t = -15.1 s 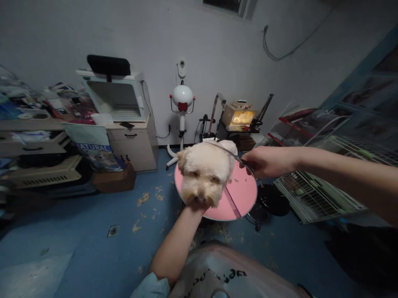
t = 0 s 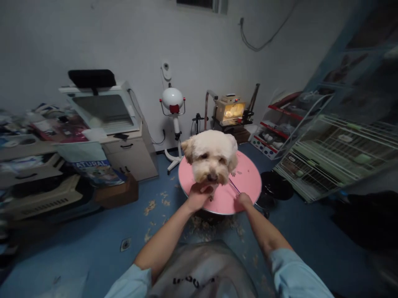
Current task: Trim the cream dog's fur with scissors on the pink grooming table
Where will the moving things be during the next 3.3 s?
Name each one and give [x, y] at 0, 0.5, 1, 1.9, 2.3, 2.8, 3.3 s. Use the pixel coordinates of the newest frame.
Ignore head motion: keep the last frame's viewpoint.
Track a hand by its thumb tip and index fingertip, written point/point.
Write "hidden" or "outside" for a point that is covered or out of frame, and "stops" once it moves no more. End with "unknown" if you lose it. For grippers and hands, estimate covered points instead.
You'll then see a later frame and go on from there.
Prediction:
curved metal grooming scissors: [236, 193] [237, 186] [218, 223] [252, 232] [258, 226] [257, 198] [258, 175]
dark purple grooming comb: [234, 187] [242, 182] [228, 193] [247, 201] [251, 197] [249, 168] [225, 168]
cream dog: [213, 157] [212, 156] [208, 159] [219, 166] [222, 165] [217, 158] [218, 158]
left hand: [214, 188]/[215, 186] [214, 177]/[215, 178] [212, 184]/[212, 183] [217, 194]/[217, 200] [218, 191]/[219, 197] [200, 177]/[199, 179] [201, 178]/[197, 181]
right hand: [234, 195]/[236, 196] [241, 193]/[239, 194] [229, 215]/[223, 212] [244, 223]/[237, 221] [250, 217]/[244, 215] [246, 179]/[242, 184] [237, 175]/[229, 188]

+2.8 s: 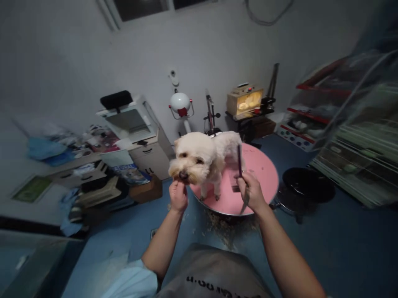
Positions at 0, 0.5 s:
curved metal grooming scissors: [246, 199] [243, 174]
dark purple grooming comb: [239, 167] [209, 168]
right hand: [234, 179]/[232, 184] [217, 176]/[214, 188]

